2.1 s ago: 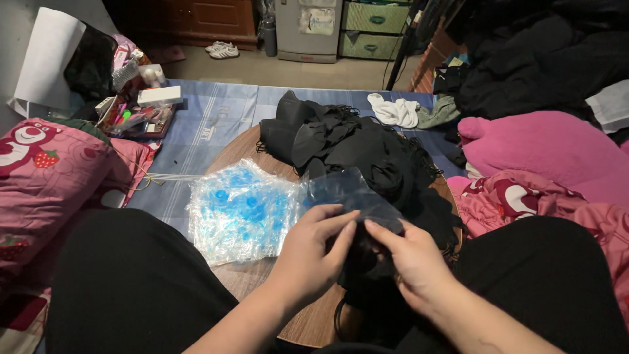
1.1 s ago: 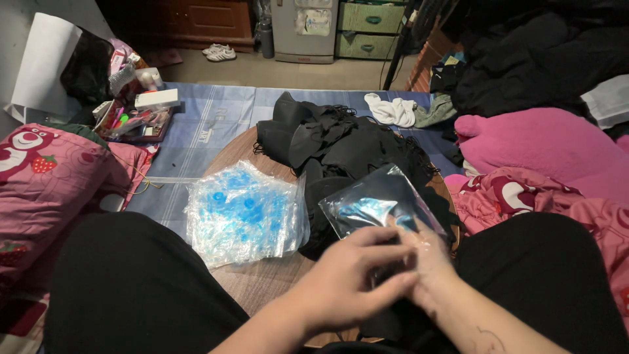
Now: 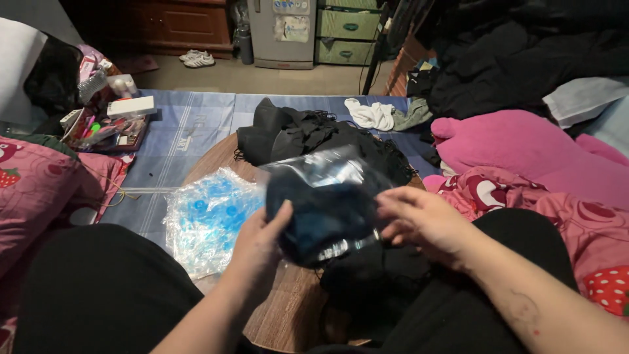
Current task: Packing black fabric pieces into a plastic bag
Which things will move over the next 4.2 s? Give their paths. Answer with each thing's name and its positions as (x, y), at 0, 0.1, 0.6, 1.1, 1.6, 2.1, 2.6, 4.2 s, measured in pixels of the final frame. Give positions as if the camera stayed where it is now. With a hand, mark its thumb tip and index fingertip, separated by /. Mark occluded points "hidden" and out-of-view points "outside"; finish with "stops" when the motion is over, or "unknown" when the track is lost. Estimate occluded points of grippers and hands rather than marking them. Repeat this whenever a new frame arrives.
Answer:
clear plastic bag: (322, 206) (325, 197) (346, 198) (353, 236) (356, 214) hidden hidden hidden
stack of black fabric pieces: (319, 221) (317, 212) (341, 206) (355, 248) (356, 221) hidden hidden hidden
left hand: (292, 206)/(304, 211) (282, 201)/(298, 204) (313, 216)/(326, 212) (331, 237)/(322, 262) (336, 222)/(339, 245) (294, 209)/(305, 215) (288, 219)/(303, 226) (289, 230)/(302, 238)
right hand: (383, 208)/(377, 207) (400, 220)/(387, 207) (386, 193)/(377, 192) (382, 216)/(372, 207) (395, 228)/(379, 227) (599, 249)/(567, 261) unknown

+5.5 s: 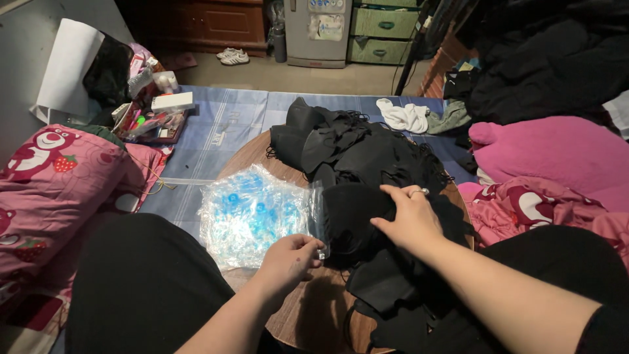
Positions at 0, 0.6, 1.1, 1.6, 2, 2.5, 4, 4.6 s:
black fabric piece: (356, 214) (380, 211) (374, 263) (361, 263) (325, 226) (323, 228) (321, 231) hidden
black fabric piece: (383, 280) (383, 280) (383, 280) (383, 280) (383, 280) (378, 278) (365, 256) (349, 249)
left hand: (315, 243)/(325, 252) (315, 238)/(325, 244) (331, 217)/(350, 245) (339, 235)/(351, 255) (309, 211)/(331, 218) (310, 214)/(332, 222) (323, 215)/(344, 233) (316, 204)/(362, 233)
right hand: (378, 223)/(385, 189) (406, 183)/(409, 177) (361, 216)/(357, 219) (359, 228)/(353, 223) (396, 238)/(395, 236) (386, 273)/(418, 254) (383, 235)/(367, 218) (359, 223)/(360, 214)

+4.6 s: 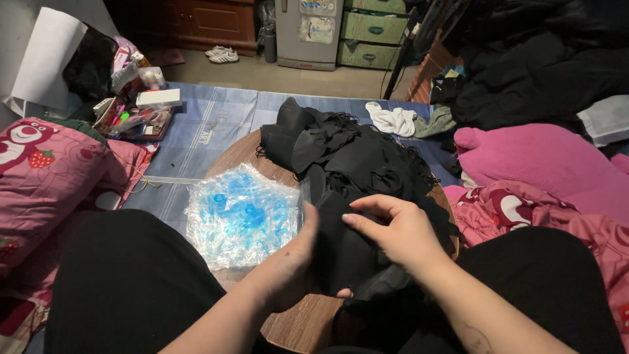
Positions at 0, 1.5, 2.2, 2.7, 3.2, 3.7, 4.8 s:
black fabric piece: (344, 246) (322, 228) (316, 224) (318, 225) (311, 226) hidden hidden
black fabric piece: hidden hidden (378, 272) (395, 269) (361, 230) (346, 243) (351, 248)
left hand: (310, 202)/(354, 232) (313, 209)/(325, 243) (301, 211)/(315, 234) (305, 212)/(318, 236) (313, 214)/(326, 237) (305, 205)/(351, 221) (343, 228)/(356, 253)
right hand: (352, 222)/(353, 213) (374, 214)/(373, 211) (387, 268)/(406, 258) (398, 248)/(402, 249) (379, 205)/(370, 199) (350, 220)/(358, 216) (352, 229)/(361, 228)

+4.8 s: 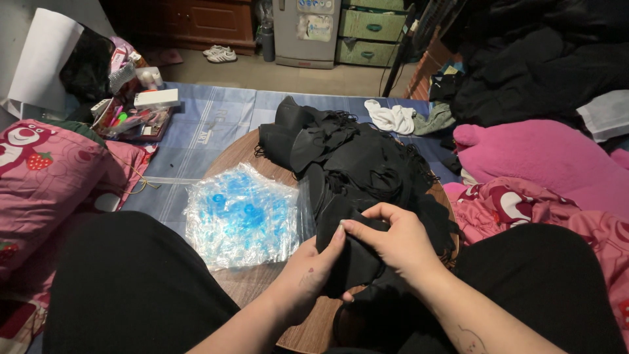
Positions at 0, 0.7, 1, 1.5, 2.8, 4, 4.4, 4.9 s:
black fabric piece: (349, 248) (342, 237) (321, 222) (311, 221) (309, 222) hidden hidden hidden
black fabric piece: hidden hidden (385, 311) (392, 300) (403, 247) (349, 245) stops
left hand: (341, 228)/(354, 252) (328, 224)/(334, 252) (303, 210)/(317, 231) (302, 205)/(314, 230) (296, 209)/(313, 232) (304, 207)/(352, 235) (343, 230)/(356, 247) (343, 233)/(355, 245)
right hand: (350, 229)/(359, 227) (355, 234)/(363, 240) (369, 230)/(368, 237) (401, 283)/(411, 262) (403, 216)/(407, 197) (351, 224)/(357, 207) stops

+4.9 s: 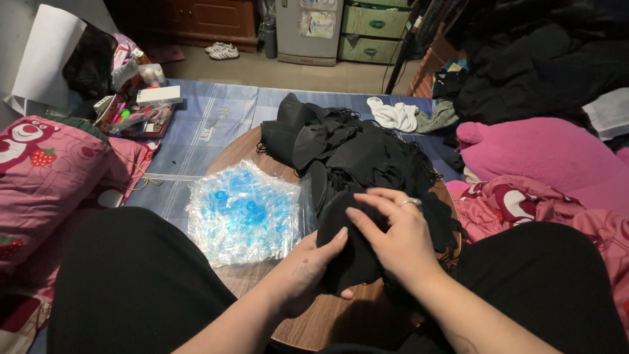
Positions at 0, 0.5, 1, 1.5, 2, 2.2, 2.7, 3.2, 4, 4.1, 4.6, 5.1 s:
black fabric piece: (351, 244) (342, 238) (311, 218) (316, 220) (320, 223) (319, 223) (320, 224) hidden hidden hidden hidden hidden
black fabric piece: hidden hidden (407, 284) (407, 279) (407, 279) (408, 269) (393, 213) (352, 238) (352, 243) (352, 243) (353, 244) (348, 242)
left hand: (344, 230)/(356, 242) (329, 222)/(341, 242) (300, 207)/(317, 221) (306, 211)/(323, 223) (308, 211)/(324, 226) (308, 211)/(325, 227) (312, 213)/(328, 227) (332, 229)/(353, 245) (342, 223)/(362, 251) (342, 224)/(361, 251) (344, 224)/(359, 253) (338, 228)/(348, 257)
right hand: (354, 218)/(358, 204) (356, 231)/(360, 213) (394, 254)/(401, 245) (392, 288)/(413, 275) (398, 264)/(406, 271) (398, 254)/(402, 257) (425, 190)/(412, 193) (365, 207)/(362, 210) (361, 217)/(364, 223) (361, 217)/(364, 221) (363, 215)/(364, 220) (359, 223)/(355, 208)

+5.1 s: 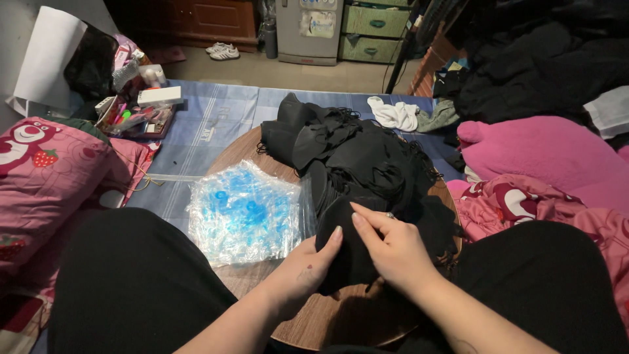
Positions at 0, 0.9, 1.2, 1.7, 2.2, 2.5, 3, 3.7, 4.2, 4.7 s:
black fabric piece: (348, 244) (310, 213) (316, 219) (321, 222) (322, 222) (323, 225) (314, 225) hidden hidden hidden
black fabric piece: (410, 282) (410, 282) (408, 285) (411, 285) (413, 274) (406, 251) (367, 231) (352, 251) stops
left hand: (338, 229)/(348, 258) (299, 205)/(315, 219) (305, 208)/(320, 226) (309, 210)/(324, 224) (311, 213)/(325, 228) (314, 215)/(328, 229) (320, 218)/(333, 235) (316, 213)/(365, 238) (340, 229)/(362, 258) (346, 238)/(357, 254)
right hand: (359, 224)/(356, 209) (391, 254)/(407, 251) (391, 297)/(408, 282) (400, 285)/(406, 287) (414, 273)/(415, 273) (403, 235)/(406, 228) (384, 207)/(376, 196) (358, 232)/(360, 218) stops

